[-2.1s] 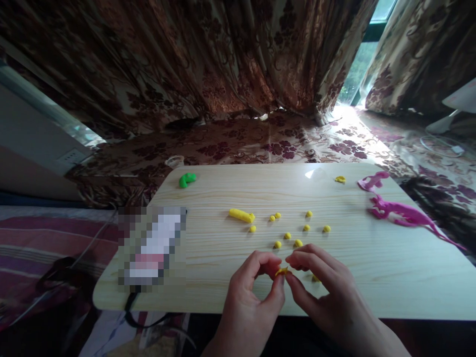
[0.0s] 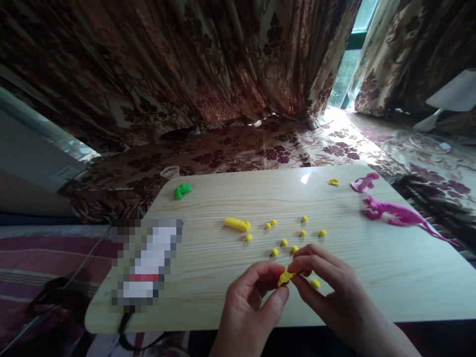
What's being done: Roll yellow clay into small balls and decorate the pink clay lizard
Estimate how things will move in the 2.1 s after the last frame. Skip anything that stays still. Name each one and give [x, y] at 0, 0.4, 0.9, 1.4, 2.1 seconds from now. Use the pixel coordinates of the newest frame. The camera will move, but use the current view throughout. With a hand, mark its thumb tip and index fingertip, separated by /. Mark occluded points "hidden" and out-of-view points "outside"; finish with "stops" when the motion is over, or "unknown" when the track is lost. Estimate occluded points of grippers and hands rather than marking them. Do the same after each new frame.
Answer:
flattened yellow clay piece: [286, 278] [286, 283] [276, 268] [280, 280] [280, 271]
left hand: [288, 283]/[285, 273] [279, 276]/[279, 265] [275, 269]/[275, 264] [276, 274]/[279, 276] [281, 276]/[282, 267]
right hand: [297, 280]/[292, 278] [297, 279]/[289, 264] [288, 276]/[290, 282] [295, 279]/[288, 282] [288, 273]/[282, 270]

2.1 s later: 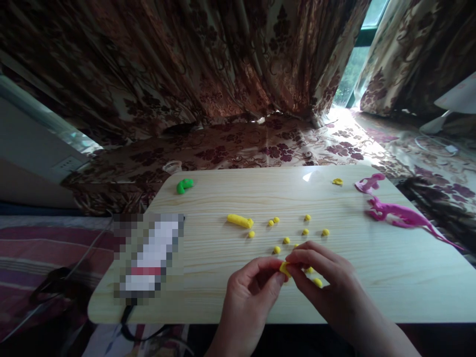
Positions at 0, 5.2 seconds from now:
flattened yellow clay piece: [285, 269] [341, 185]
right hand: [293, 270]/[287, 268] [345, 185]/[348, 179]

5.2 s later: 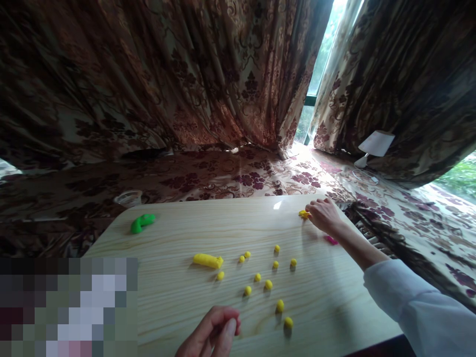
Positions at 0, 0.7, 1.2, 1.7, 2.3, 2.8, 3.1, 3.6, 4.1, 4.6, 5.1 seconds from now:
flattened yellow clay piece: [305, 215] [304, 215] [266, 277] [254, 297] [255, 298] [259, 295] [260, 296] [262, 287] [308, 222] [303, 218] [306, 221]
right hand: [307, 215]/[309, 210] [308, 214]/[310, 217] [278, 268]/[276, 271] [271, 302]/[263, 303] [272, 298]/[264, 297] [271, 298]/[263, 291] [272, 298]/[260, 291] [273, 291]/[263, 284] [313, 222]/[311, 223] [305, 218]/[308, 213] [318, 215]/[315, 214]

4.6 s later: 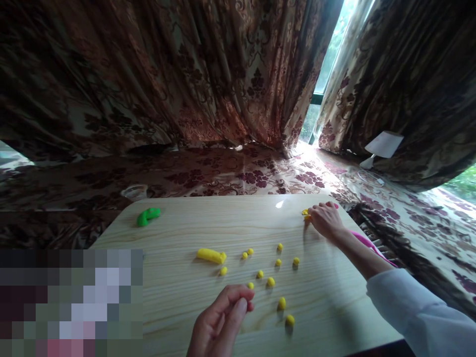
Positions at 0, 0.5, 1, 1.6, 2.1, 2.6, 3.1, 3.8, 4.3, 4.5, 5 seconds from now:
yellow clay ball: [290, 320] [290, 320] [277, 321] [260, 321] [256, 319] [252, 316] [265, 321] [266, 314] [263, 321] [263, 318] [260, 314]
left hand: [249, 302]/[252, 293] [245, 301]/[249, 297] [247, 311]/[249, 301] [261, 315]/[265, 291] [221, 282]/[254, 268] [254, 313]/[261, 292] [245, 306]/[260, 300] [257, 317]/[271, 309] [257, 314]/[272, 316] [259, 318]/[270, 306] [259, 317]/[269, 309]
right hand: [309, 217]/[311, 213] [323, 215]/[319, 213] [296, 321]/[293, 314] [265, 322]/[252, 292] [239, 328]/[227, 285] [261, 302]/[248, 283] [265, 335]/[253, 314] [266, 320]/[255, 313] [264, 331]/[259, 326] [265, 323]/[259, 321] [269, 317]/[261, 309]

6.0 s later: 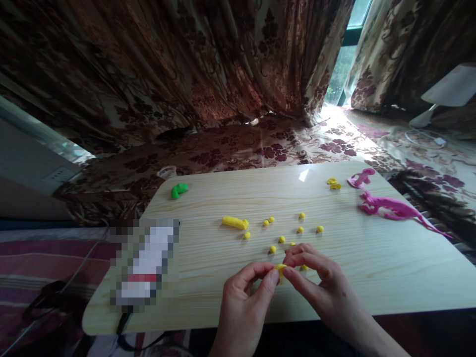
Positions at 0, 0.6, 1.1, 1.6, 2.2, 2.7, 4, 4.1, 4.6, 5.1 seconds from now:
yellow clay ball: [280, 269] [281, 269] [281, 274] [282, 271] [283, 272] [281, 273] [280, 277] [281, 277] [284, 281] [283, 273]
left hand: [279, 273]/[280, 271] [281, 273]/[287, 266] [286, 276]/[293, 269] [277, 266]/[284, 269] [275, 269]/[284, 277] [277, 272]/[286, 274] [278, 268]/[284, 275] [279, 267]/[285, 279] [279, 270]/[285, 282] [282, 277]/[284, 283]
right hand: [288, 271]/[287, 275] [286, 273]/[284, 272] [287, 272]/[281, 275] [293, 281]/[282, 279] [298, 286]/[281, 281] [293, 282]/[280, 274] [291, 287]/[281, 283] [291, 288]/[282, 283] [294, 283]/[287, 274] [292, 273]/[291, 274]

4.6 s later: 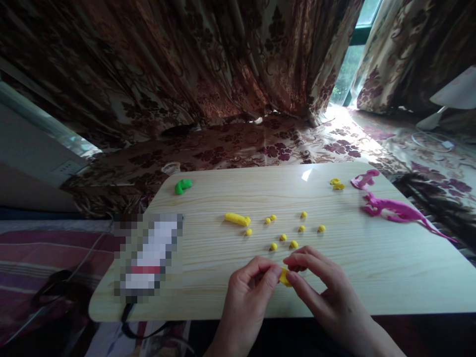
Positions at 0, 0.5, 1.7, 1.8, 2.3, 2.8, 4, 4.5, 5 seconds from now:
yellow clay ball: [285, 277] [284, 269] [262, 286] [263, 286] [264, 281] [255, 312] [214, 262] [198, 250] [221, 260]
left hand: [280, 266]/[286, 277] [283, 272]/[285, 279] [252, 300]/[263, 294] [252, 301]/[262, 294] [236, 306]/[245, 298] [248, 307]/[267, 303] [217, 262]/[222, 261] [195, 243]/[203, 248] [219, 259]/[221, 261]
right hand: [295, 279]/[288, 270] [293, 270]/[292, 270] [273, 283]/[263, 280] [281, 294]/[261, 277] [285, 301]/[259, 276] [294, 326]/[252, 298] [218, 266]/[216, 259] unknown

